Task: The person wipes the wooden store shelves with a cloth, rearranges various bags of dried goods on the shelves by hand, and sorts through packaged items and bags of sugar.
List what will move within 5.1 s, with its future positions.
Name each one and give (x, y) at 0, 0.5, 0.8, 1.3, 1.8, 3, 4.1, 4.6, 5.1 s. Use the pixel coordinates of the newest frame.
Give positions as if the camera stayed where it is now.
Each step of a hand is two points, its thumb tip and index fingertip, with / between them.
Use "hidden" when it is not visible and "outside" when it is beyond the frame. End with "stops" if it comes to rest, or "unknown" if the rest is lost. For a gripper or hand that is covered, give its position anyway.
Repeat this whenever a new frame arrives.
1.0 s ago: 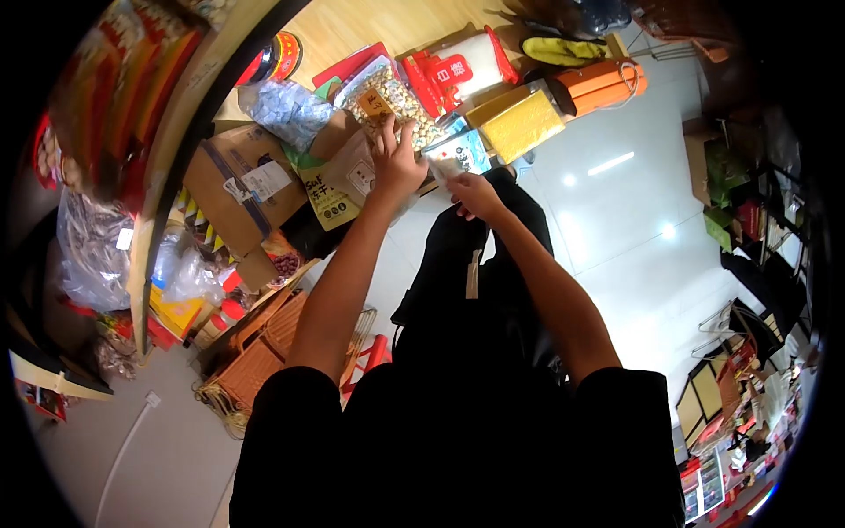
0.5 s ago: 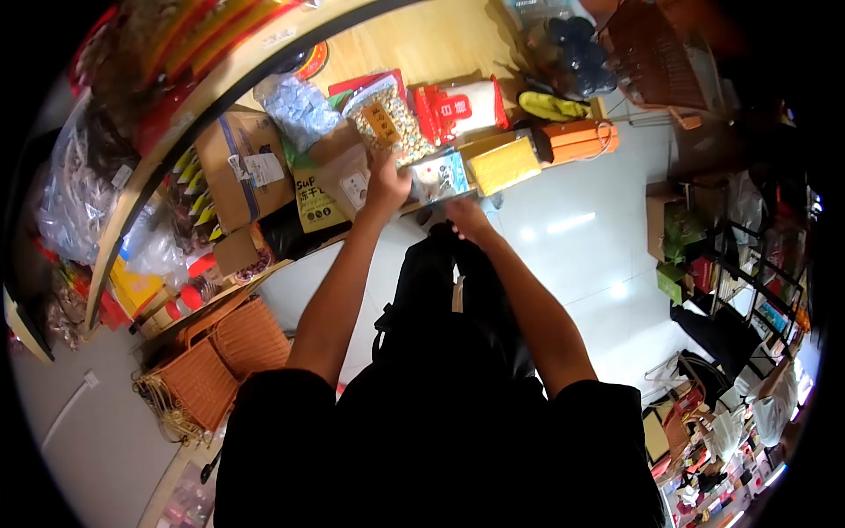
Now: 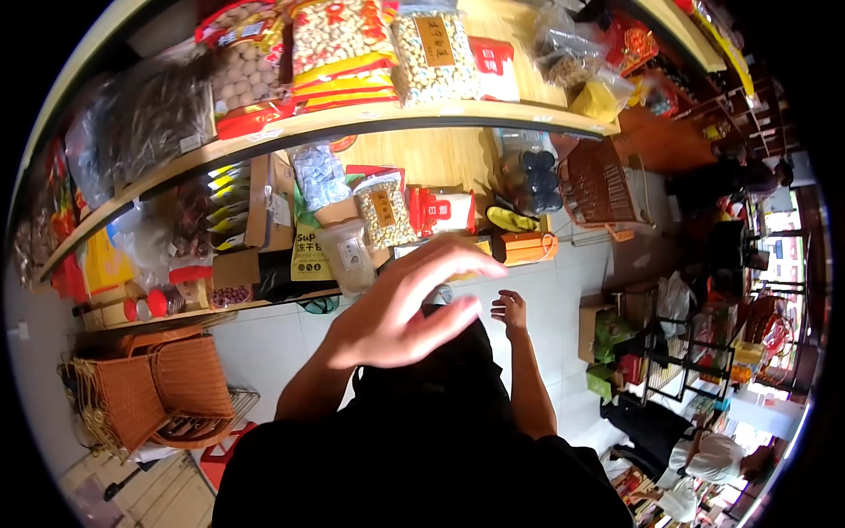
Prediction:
red and white sugar bag: (492, 69) (492, 69) (492, 69) (506, 70) (489, 64) (513, 80) (517, 235) (470, 232) (446, 214)
left hand: (481, 302)/(497, 273) outside (746, 398)/(783, 347) (537, 103)/(528, 80) (500, 81)/(485, 60) (555, 81)/(537, 71) (516, 236)/(510, 228) (465, 231)/(461, 226) (434, 216)/(434, 211)
right hand: (502, 297)/(499, 291) (532, 152)/(526, 149) (546, 94)/(538, 87) (519, 91)/(522, 93) (529, 92)/(525, 92) (549, 92)/(546, 90) (563, 218)/(553, 212) (509, 231)/(499, 227) (469, 221)/(471, 208)

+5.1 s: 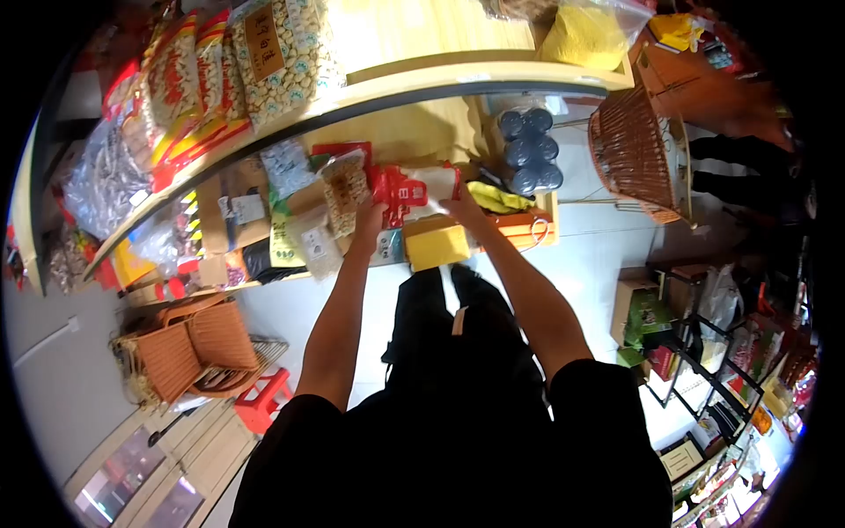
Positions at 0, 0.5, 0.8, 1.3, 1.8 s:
left hand: (384, 204)/(389, 196) (377, 210)/(377, 198) (362, 291)/(356, 304) (359, 308)/(361, 306) (313, 258)/(314, 250)
right hand: (435, 203)/(443, 184) (444, 201)/(445, 198) (471, 223)/(466, 228) (445, 208)/(445, 214) (448, 179)/(446, 180)

